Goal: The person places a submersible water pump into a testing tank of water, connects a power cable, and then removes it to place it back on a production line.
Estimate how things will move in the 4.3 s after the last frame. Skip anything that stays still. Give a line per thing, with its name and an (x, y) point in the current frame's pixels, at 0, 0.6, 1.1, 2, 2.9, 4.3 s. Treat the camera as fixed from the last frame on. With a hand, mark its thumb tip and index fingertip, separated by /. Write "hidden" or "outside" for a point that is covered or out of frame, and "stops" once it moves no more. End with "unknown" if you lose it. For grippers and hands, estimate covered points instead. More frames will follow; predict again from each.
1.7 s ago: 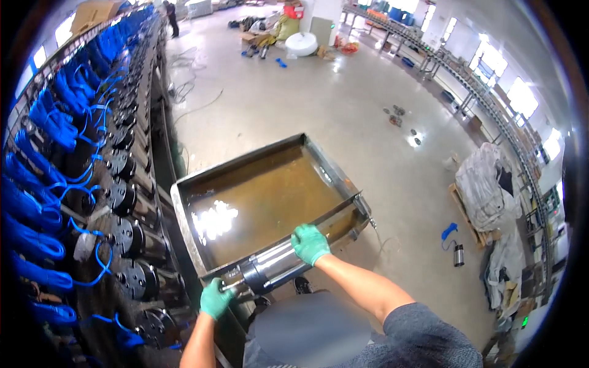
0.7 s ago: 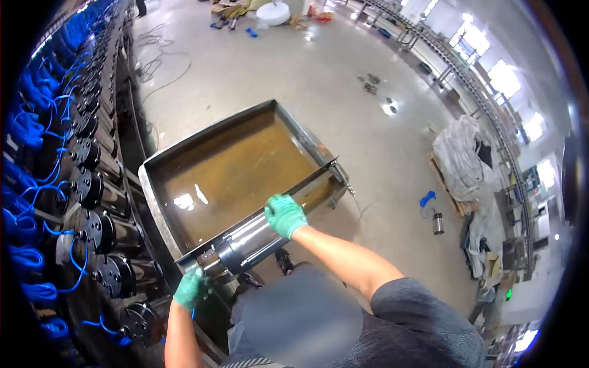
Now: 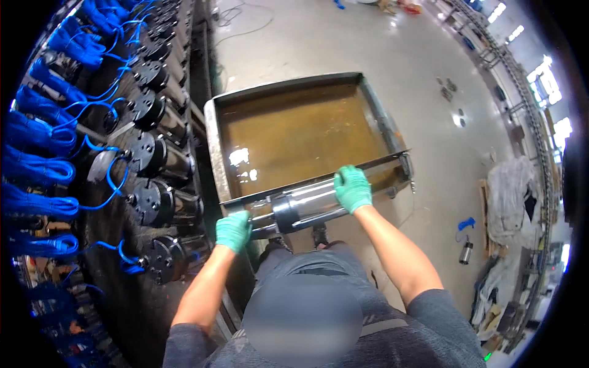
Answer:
air hose with metal connector: (412, 186) (412, 186) (412, 186) (407, 183) (264, 260) (243, 252)
left hand: (250, 222)/(246, 220) (258, 227)/(253, 216) (253, 229)/(245, 223) (251, 249)/(238, 237) (219, 236)/(227, 235) (236, 215)/(240, 224)
right hand: (337, 175)/(341, 174) (335, 172)/(338, 171) (335, 174)/(338, 172) (406, 177)/(408, 179) (326, 206)/(324, 193) (332, 188)/(328, 172)

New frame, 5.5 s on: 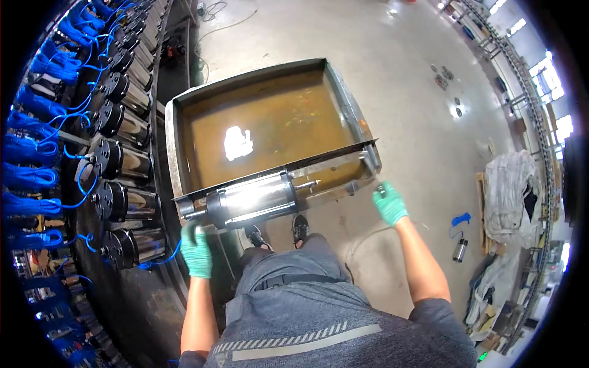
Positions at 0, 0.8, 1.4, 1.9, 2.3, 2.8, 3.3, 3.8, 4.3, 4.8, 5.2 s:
steel submersible pump: (253, 200) (253, 200) (253, 200) (253, 200) (253, 200) (253, 200) (253, 200) (253, 200) (253, 200) (246, 197) (241, 193)
coiled blue power cable: (155, 263) (145, 268) (147, 263) (148, 264) (165, 267) (160, 263) (141, 251) (164, 256) (161, 255) (146, 248) (146, 245)
air hose with metal connector: (380, 190) (391, 176) (383, 183) (383, 183) hidden hidden hidden hidden hidden hidden hidden
metal hook: hidden hidden hidden (371, 208) (343, 158) (333, 162) (337, 177) (320, 190) (315, 186) (309, 181) (311, 168)
left hand: (200, 226)/(196, 221) (192, 251)/(190, 256) (182, 234)/(185, 231) (202, 238)/(207, 234) (175, 234)/(178, 227) (171, 208)/(175, 202) (194, 234)/(198, 234) (164, 215)/(167, 211) (179, 196)/(186, 195) (173, 202)/(176, 201) (156, 202)/(159, 199)
right hand: (376, 193)/(380, 188) (388, 178)/(391, 169) (354, 189)/(358, 184) (389, 188)/(388, 183) (365, 148)/(366, 144) (350, 161)/(349, 154) (352, 167)/(352, 169) (332, 178)/(330, 185) (322, 172)/(323, 180) (324, 165)/(313, 166) (331, 149)/(320, 150)

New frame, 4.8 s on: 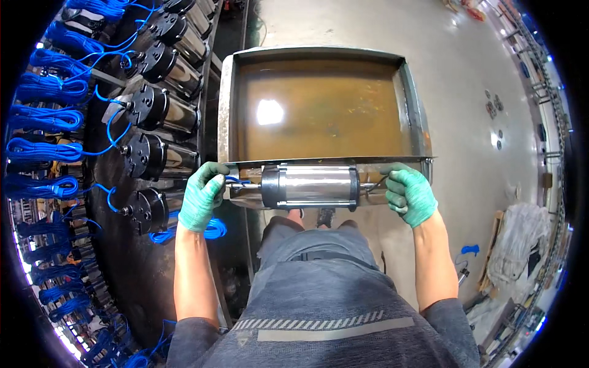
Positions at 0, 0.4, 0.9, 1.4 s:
coiled blue power cable: (191, 231) (193, 228) (195, 226) (179, 228)
metal hook: (375, 185) (381, 173) stops
left hand: (225, 175)/(227, 173) (206, 172)/(207, 168) (195, 183)/(203, 177) (231, 167)/(234, 163)
right hand: (395, 174)/(384, 172) (405, 161)/(395, 159) (408, 157)/(396, 154) (405, 154)/(393, 153)

